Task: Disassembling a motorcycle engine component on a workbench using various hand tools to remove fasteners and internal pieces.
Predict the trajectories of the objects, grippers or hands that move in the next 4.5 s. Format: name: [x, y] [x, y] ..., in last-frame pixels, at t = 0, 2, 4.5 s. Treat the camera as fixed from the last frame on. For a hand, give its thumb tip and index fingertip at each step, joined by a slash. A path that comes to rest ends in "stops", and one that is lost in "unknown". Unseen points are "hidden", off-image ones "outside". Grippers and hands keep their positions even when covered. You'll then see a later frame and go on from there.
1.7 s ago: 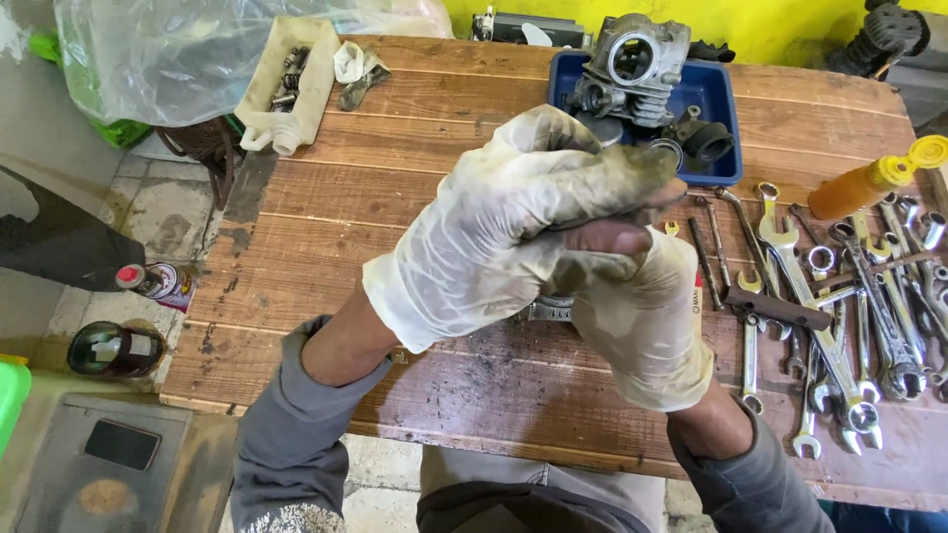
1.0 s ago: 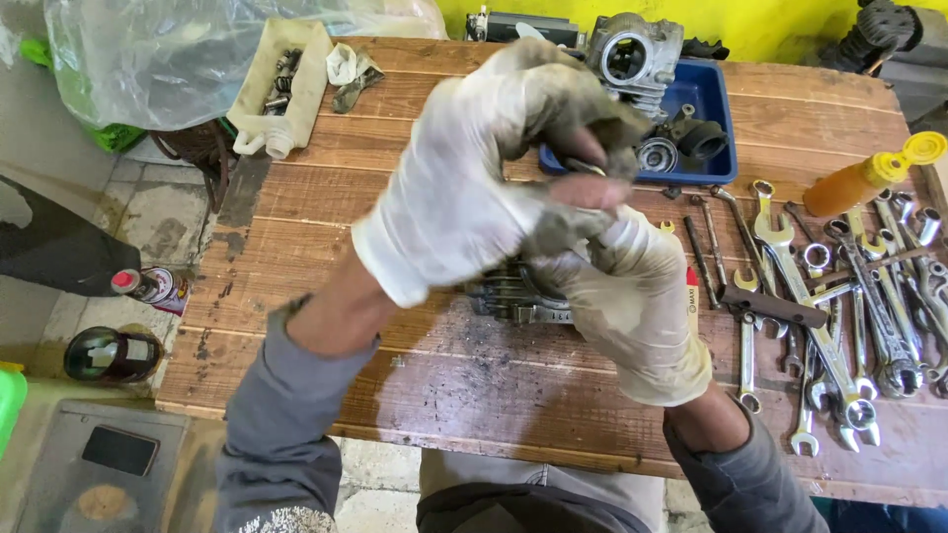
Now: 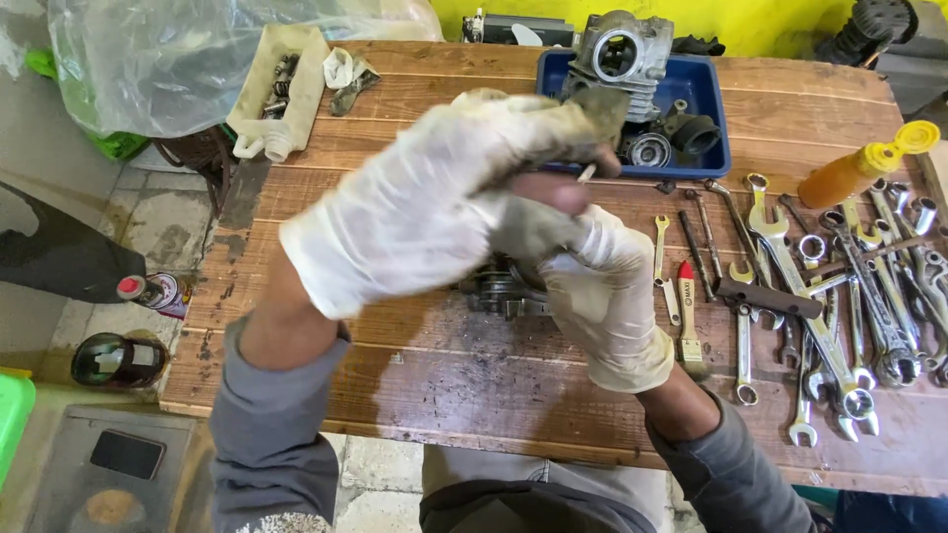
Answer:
left hand: [600, 221]/[631, 143] [577, 284]/[595, 119] [600, 298]/[633, 165]
right hand: [548, 263]/[534, 211] [568, 238]/[526, 227] [587, 264]/[548, 260]

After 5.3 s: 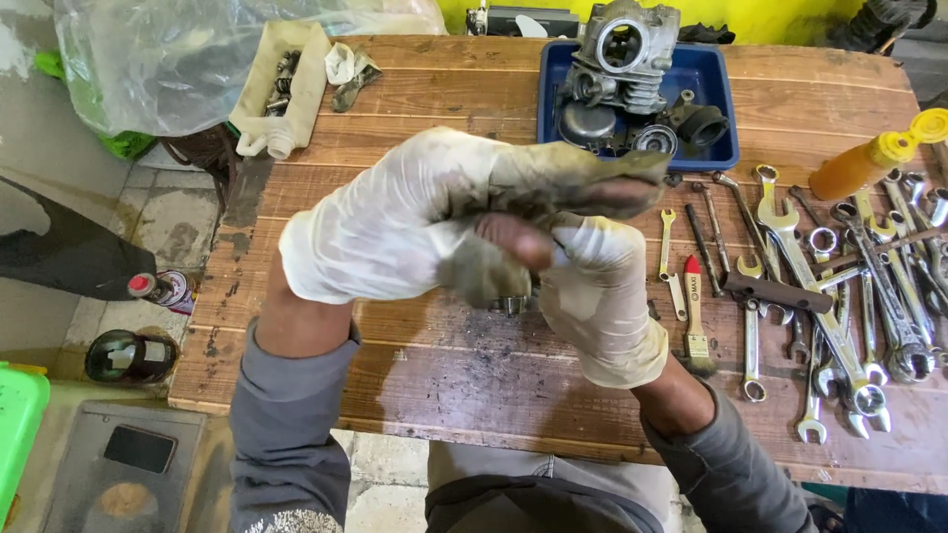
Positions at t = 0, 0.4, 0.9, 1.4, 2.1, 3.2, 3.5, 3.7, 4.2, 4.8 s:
L-shaped hex key: hidden hidden hidden hidden [504, 236] [824, 223] [760, 230] [722, 249] [668, 278] [665, 302]
left hand: [536, 280]/[620, 182] [607, 198]/[621, 120] [599, 193]/[591, 118] [608, 219]/[620, 110] [489, 253]/[515, 206] [466, 181]/[457, 185] [455, 186]/[456, 186] [423, 170]/[438, 160] [470, 195]/[463, 172] [458, 224]/[465, 209]
right hand: [556, 231]/[531, 167] [571, 226]/[584, 231] [553, 228]/[542, 251] [523, 258]/[528, 255] [522, 246]/[524, 194] [728, 243]/[742, 211] [715, 265]/[725, 232] [704, 285]/[709, 250] [658, 312]/[670, 292] [663, 304]/[671, 290]

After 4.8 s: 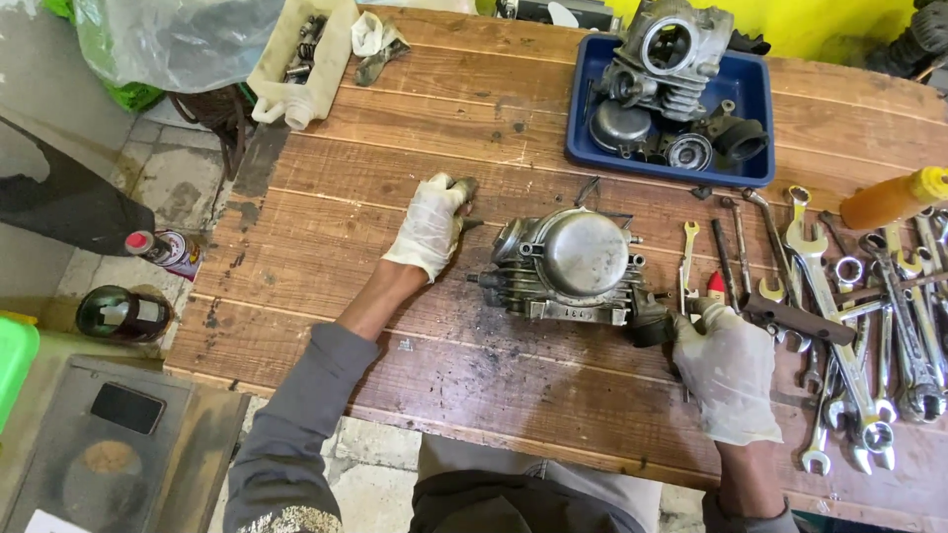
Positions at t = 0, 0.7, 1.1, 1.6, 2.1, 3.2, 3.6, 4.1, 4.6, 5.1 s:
finned metal cylinder head: [569, 284] [569, 284] [536, 285] [535, 290] [530, 281] [533, 286] [523, 291] [581, 283] stops
round domed metal cam cover: [587, 253] [587, 253] [580, 261] [570, 262] [560, 263] [567, 259] [564, 260] [664, 197] [563, 144] [427, 150]
L-shaped hex key: [683, 318] [679, 338] stops
left hand: [476, 215]/[485, 200] [499, 231]/[488, 163] [575, 356]/[545, 206] [586, 325]/[538, 193] [582, 333]/[524, 187] [573, 331]/[542, 213] [582, 327]/[546, 213] [590, 333]/[548, 194] [554, 230]/[506, 45] [452, 189]/[409, 112]
right hand: [681, 320]/[691, 307] [633, 305]/[666, 224] [557, 308]/[561, 198] [557, 295]/[554, 200] [534, 296]/[552, 197] [531, 281]/[565, 201] [533, 263]/[566, 207] [696, 144]/[678, 137] [629, 59]/[595, 73] [479, 169]/[474, 158]

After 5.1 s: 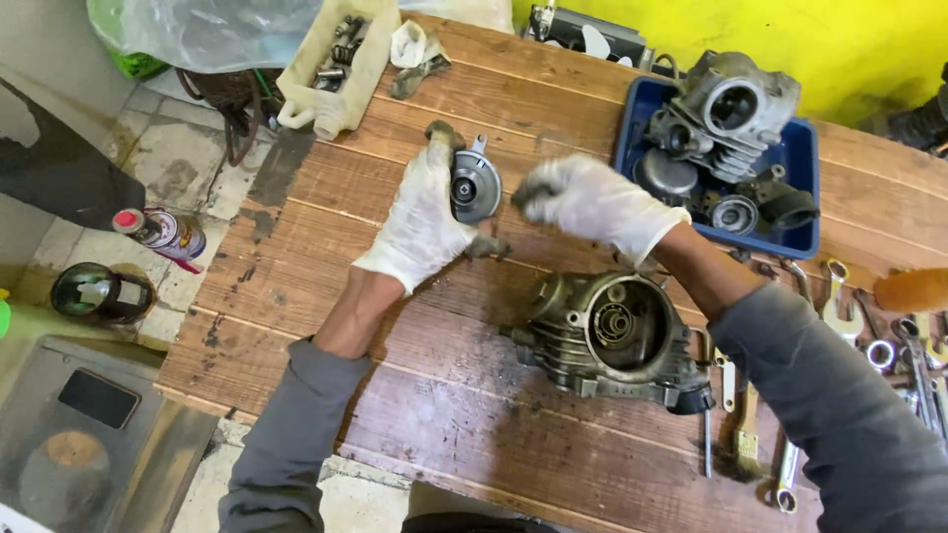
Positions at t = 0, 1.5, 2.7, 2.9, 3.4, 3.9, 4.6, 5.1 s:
finned metal cylinder head: [610, 341] [610, 341] [610, 341] [619, 345] [623, 343] [599, 335] [578, 379] [642, 394]
round domed metal cam cover: [468, 185] [499, 177] stops
steel camshaft with bearing: [613, 321] [613, 321] [613, 321] [616, 326] [612, 325] [594, 317] hidden hidden
left hand: [491, 230]/[456, 144] [495, 243]/[450, 155] [635, 412]/[630, 281] [634, 435]/[635, 299] [622, 424]/[601, 280] [572, 257]/[586, 289] [517, 289]/[539, 292] [615, 402]/[611, 322]
right hand: [523, 213]/[517, 199] [648, 222]/[637, 199] outside/[641, 508] [723, 531]/[680, 483] [732, 438]/[742, 377] [647, 338]/[663, 296] [589, 428]/[629, 400] [880, 492]/[883, 444]

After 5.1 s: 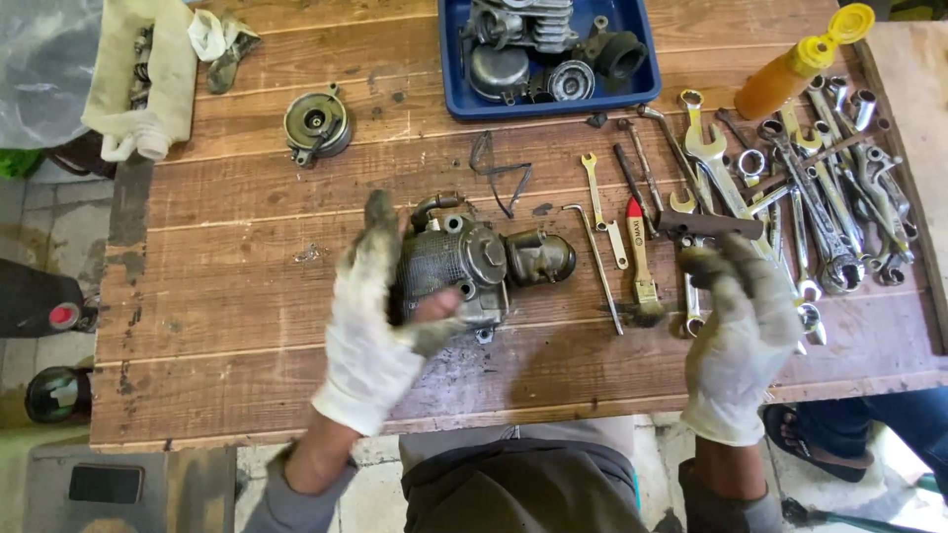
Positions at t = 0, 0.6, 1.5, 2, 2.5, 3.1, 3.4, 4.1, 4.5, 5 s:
finned metal cylinder head: [459, 269] [455, 264] [454, 209] [448, 224] [423, 262] [464, 234] [466, 244] [445, 243] [447, 229] [422, 249]
steel camshaft with bearing: hidden hidden [444, 195] [434, 212] hidden hidden hidden hidden hidden [408, 240]
left hand: [452, 288]/[385, 210] [398, 261]/[380, 219] [398, 151]/[411, 153] [396, 198]/[401, 159] [383, 293]/[386, 196] [425, 249]/[395, 186] [467, 319]/[392, 202] [395, 198]/[419, 198] [390, 215]/[403, 206] [393, 282]/[379, 239]
right hand: [713, 277]/[716, 234] [524, 282]/[543, 194] [512, 240]/[532, 190] [491, 278]/[530, 221] [478, 321]/[516, 258] [522, 250]/[565, 172] [526, 258]/[566, 176] [503, 172]/[527, 136] [507, 134]/[527, 137] [497, 144]/[497, 159]

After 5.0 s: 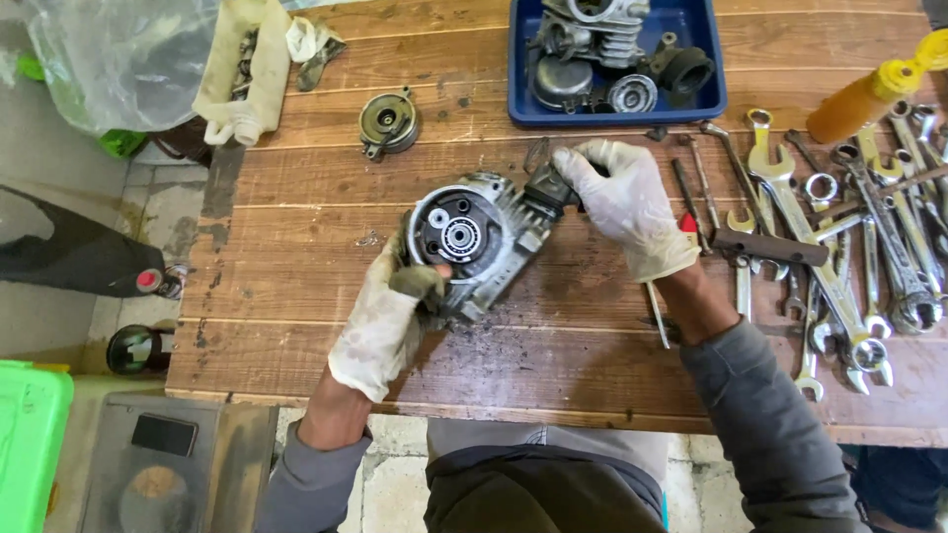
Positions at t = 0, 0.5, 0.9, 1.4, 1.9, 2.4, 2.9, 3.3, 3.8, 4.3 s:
finned metal cylinder head: [474, 244] [485, 240] [470, 250] [463, 246] [460, 248] [480, 224] stops
steel camshaft with bearing: [461, 237] [469, 230] [468, 231] [472, 227] [476, 223] [515, 245] [555, 293] [556, 301] [328, 180] [345, 135]
left hand: [446, 271]/[437, 231] [473, 251]/[436, 187] [486, 262]/[438, 187] [491, 307]/[421, 187] [492, 313]/[414, 184] [486, 307]/[427, 220] [515, 337]/[497, 261] [514, 347]/[490, 275] [313, 168]/[298, 156] [350, 119]/[350, 113]
right hand: [555, 151]/[553, 165] [566, 176]/[567, 194] [486, 237]/[483, 223] [537, 195]/[514, 208] [495, 219]/[505, 229] [577, 249]/[566, 214] [602, 335]/[619, 288] [600, 353]/[622, 285] [561, 313]/[572, 269] [599, 307]/[607, 284]

